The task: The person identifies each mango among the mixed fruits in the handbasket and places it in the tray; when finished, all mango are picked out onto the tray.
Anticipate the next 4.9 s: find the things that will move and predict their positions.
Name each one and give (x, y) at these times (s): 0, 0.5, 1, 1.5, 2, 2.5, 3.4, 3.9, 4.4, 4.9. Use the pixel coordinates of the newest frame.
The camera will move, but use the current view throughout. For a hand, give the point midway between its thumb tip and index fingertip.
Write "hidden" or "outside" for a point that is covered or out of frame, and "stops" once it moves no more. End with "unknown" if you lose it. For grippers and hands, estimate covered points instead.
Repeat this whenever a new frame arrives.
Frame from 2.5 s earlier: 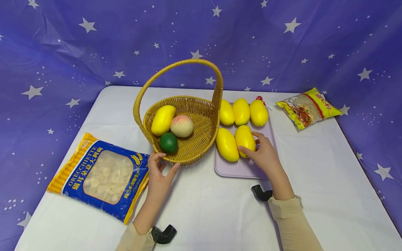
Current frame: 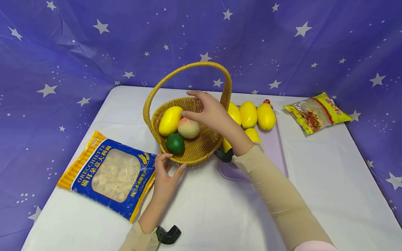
yellow mango: (170, 121) (170, 121) (169, 121) (169, 121) (167, 119) (167, 118) (167, 111) (171, 106) (182, 107) (200, 112)
right hand: (183, 103) (173, 108) (169, 112) (167, 111) (163, 111) (163, 109) (164, 103) (167, 97) (180, 99) (198, 104)

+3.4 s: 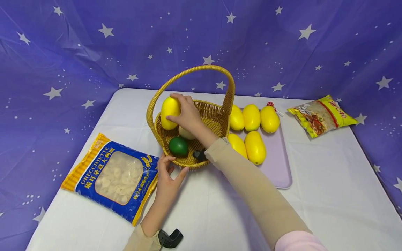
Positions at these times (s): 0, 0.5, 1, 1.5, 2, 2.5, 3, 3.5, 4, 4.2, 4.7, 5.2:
yellow mango: (170, 114) (173, 109) (185, 110) (203, 116) (238, 117) (270, 118) (282, 135) (281, 150) (279, 150) stops
right hand: (167, 105) (170, 100) (183, 101) (200, 107) (237, 109) (269, 107) (281, 125) (277, 139) (275, 138) stops

